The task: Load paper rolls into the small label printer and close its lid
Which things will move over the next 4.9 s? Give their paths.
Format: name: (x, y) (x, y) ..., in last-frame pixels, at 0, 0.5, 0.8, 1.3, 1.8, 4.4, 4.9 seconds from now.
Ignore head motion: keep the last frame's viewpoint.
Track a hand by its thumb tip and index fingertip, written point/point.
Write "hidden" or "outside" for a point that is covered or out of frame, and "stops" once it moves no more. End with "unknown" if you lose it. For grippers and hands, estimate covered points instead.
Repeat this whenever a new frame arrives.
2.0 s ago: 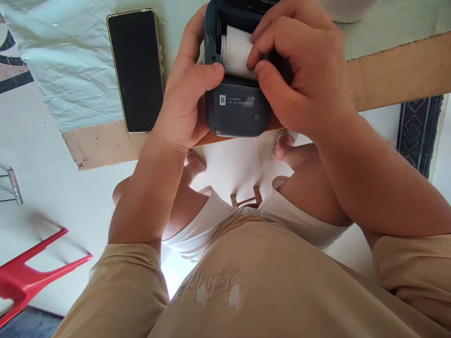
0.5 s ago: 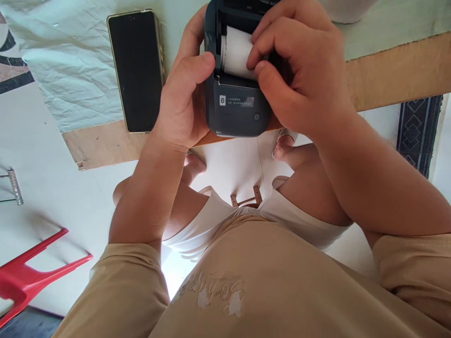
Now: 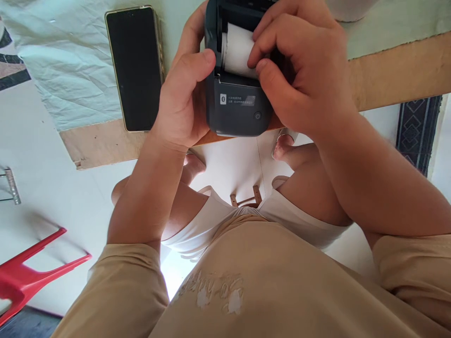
small white paper roll: (241, 52) (241, 52) (241, 52) (240, 52) (241, 51) (247, 49) (249, 58)
left hand: (206, 40)/(242, 2) (208, 47)/(234, 5) (207, 48)/(239, 4) (207, 46)/(245, 7) (206, 43)/(241, 6) (221, 61)/(228, 5) (234, 65)/(245, 5)

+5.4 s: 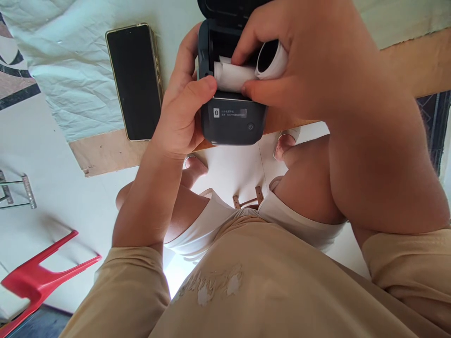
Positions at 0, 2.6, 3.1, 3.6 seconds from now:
small white paper roll: (235, 76) hidden (290, 12) (299, 21)
white paper roll with black core: (272, 60) hidden (306, 49) (348, 3)
left hand: (220, 79)/(223, 24) (210, 75)/(211, 30) (214, 79)/(217, 31) (210, 76)/(210, 34)

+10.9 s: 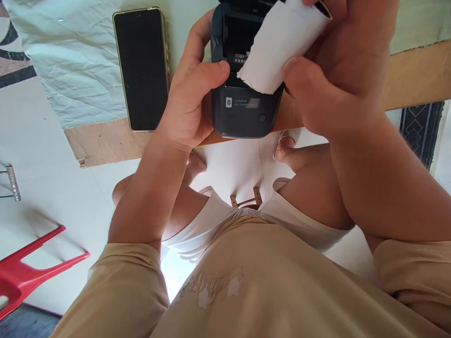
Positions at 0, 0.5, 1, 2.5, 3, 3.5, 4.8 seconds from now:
white paper roll with black core: hidden (293, 28) (309, 17) (279, 23) (262, 47) (259, 51) (255, 67)

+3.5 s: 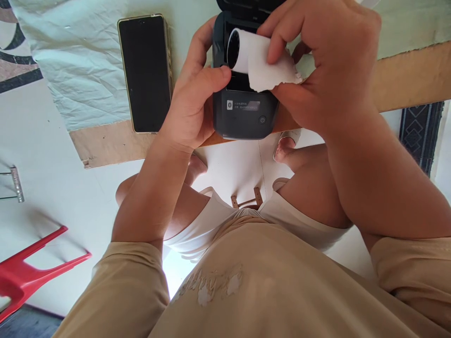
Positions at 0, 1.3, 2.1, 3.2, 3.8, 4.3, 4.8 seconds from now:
white paper roll with black core: (258, 56) (254, 71) (254, 74) (250, 77) stops
right hand: (282, 82)/(270, 61) (281, 82)/(272, 66) (282, 99)/(271, 86) (268, 96)/(265, 93) stops

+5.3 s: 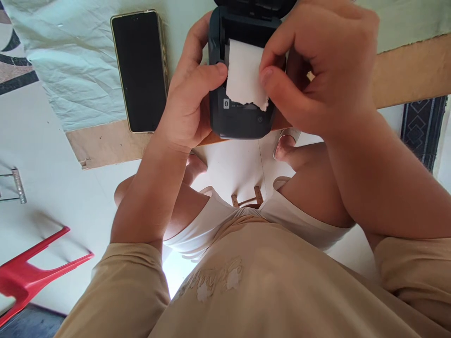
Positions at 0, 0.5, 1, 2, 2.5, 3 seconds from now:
white paper roll with black core: (247, 66) (250, 73) (252, 81) (295, 44) (328, 16) hidden
left hand: (220, 63)/(226, 19) (228, 66)/(234, 20) (232, 70)/(238, 23) (222, 55)/(239, 17) (224, 58)/(238, 19) (226, 57)/(240, 19)
right hand: (276, 74)/(269, 70) (261, 80)/(254, 54) (273, 51)/(256, 61) unknown

